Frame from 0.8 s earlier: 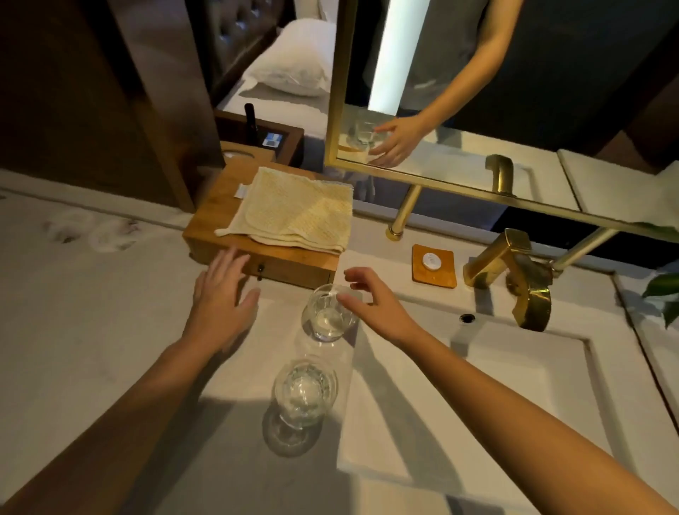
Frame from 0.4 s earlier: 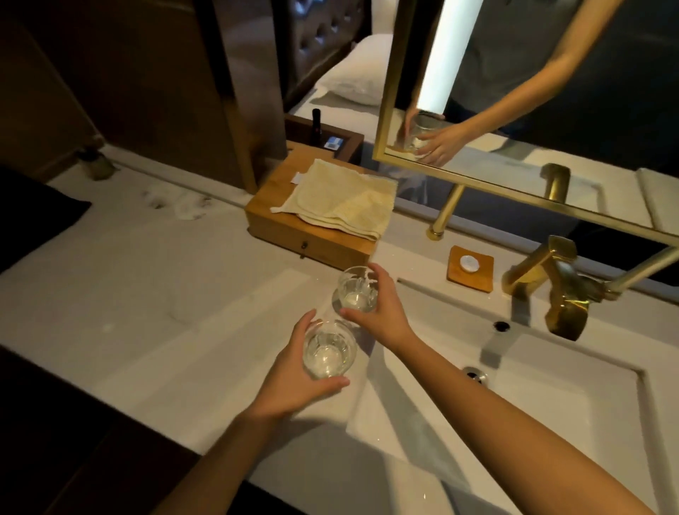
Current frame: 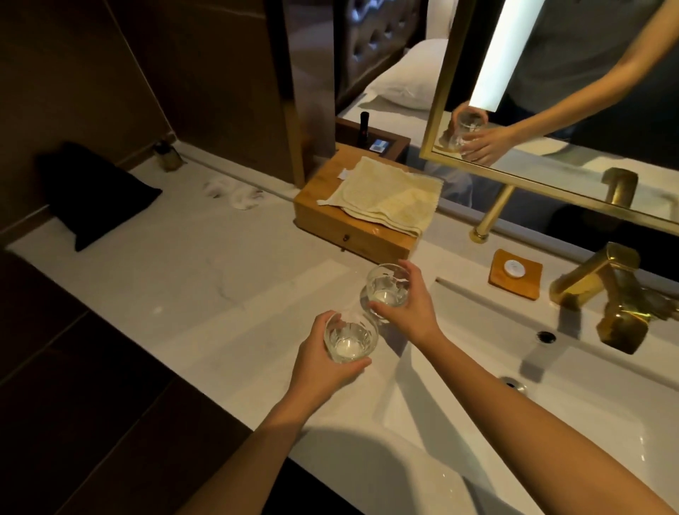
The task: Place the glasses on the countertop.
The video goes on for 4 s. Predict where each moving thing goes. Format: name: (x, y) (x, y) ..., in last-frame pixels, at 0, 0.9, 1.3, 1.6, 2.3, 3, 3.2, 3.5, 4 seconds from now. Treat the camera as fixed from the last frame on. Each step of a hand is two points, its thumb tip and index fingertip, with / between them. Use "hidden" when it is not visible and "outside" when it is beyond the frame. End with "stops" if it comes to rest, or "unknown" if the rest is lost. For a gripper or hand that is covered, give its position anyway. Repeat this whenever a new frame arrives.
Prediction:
clear drinking glass: (350, 339) (191, 224) (196, 179) (202, 180) (187, 179) (202, 172) (206, 172) (215, 179) (220, 184)
clear drinking glass: (385, 290) (246, 211) (234, 180) (241, 177) (243, 174) (237, 179) (237, 183) stops
left hand: (373, 364)/(344, 314) (203, 232)/(178, 205) (203, 187)/(187, 162) (182, 152)/(203, 168) (169, 152)/(195, 169) (194, 159)/(197, 153) (201, 166)/(205, 150) (210, 177)/(220, 159) (216, 180)/(228, 164)
right hand: (365, 302)/(395, 260) (226, 224)/(257, 191) (216, 189)/(248, 164) (240, 159)/(247, 174) (242, 160)/(248, 172) (235, 183)/(245, 163) (239, 190)/(241, 165) (237, 198)/(237, 164) (236, 197)/(241, 167)

